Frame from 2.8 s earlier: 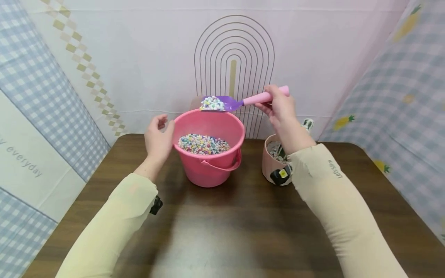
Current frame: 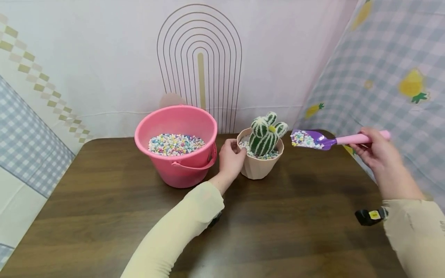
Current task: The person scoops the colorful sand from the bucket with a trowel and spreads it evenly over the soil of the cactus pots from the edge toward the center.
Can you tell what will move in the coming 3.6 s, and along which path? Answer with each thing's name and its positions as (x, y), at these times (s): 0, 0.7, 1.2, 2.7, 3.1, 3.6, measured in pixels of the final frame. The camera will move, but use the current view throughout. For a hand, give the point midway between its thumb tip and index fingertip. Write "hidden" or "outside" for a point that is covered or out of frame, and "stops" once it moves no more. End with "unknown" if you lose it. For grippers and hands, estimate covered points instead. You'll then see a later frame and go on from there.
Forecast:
purple trowel with pink handle: hidden (322, 140) (317, 137) (314, 132) (320, 126) hidden

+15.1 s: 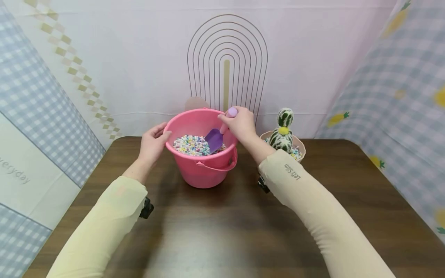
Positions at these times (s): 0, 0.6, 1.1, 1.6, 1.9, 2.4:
purple trowel with pink handle: (222, 130) (216, 140) (205, 133) (208, 126) (211, 123) (235, 111)
left hand: (170, 126) (171, 127) (170, 127) (171, 127) (171, 127) (171, 115)
right hand: (225, 116) (222, 121) (221, 113) (228, 109) (231, 108) (260, 97)

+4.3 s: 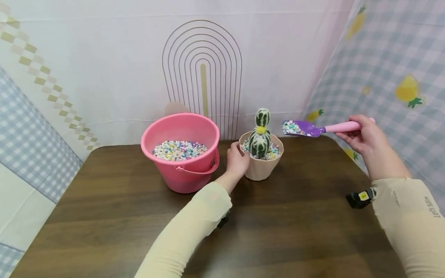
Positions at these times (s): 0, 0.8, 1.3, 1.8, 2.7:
purple trowel with pink handle: (325, 129) (317, 137) (317, 135) (318, 132) (317, 127)
right hand: (352, 116) (338, 121) (339, 119) (340, 115) (338, 108)

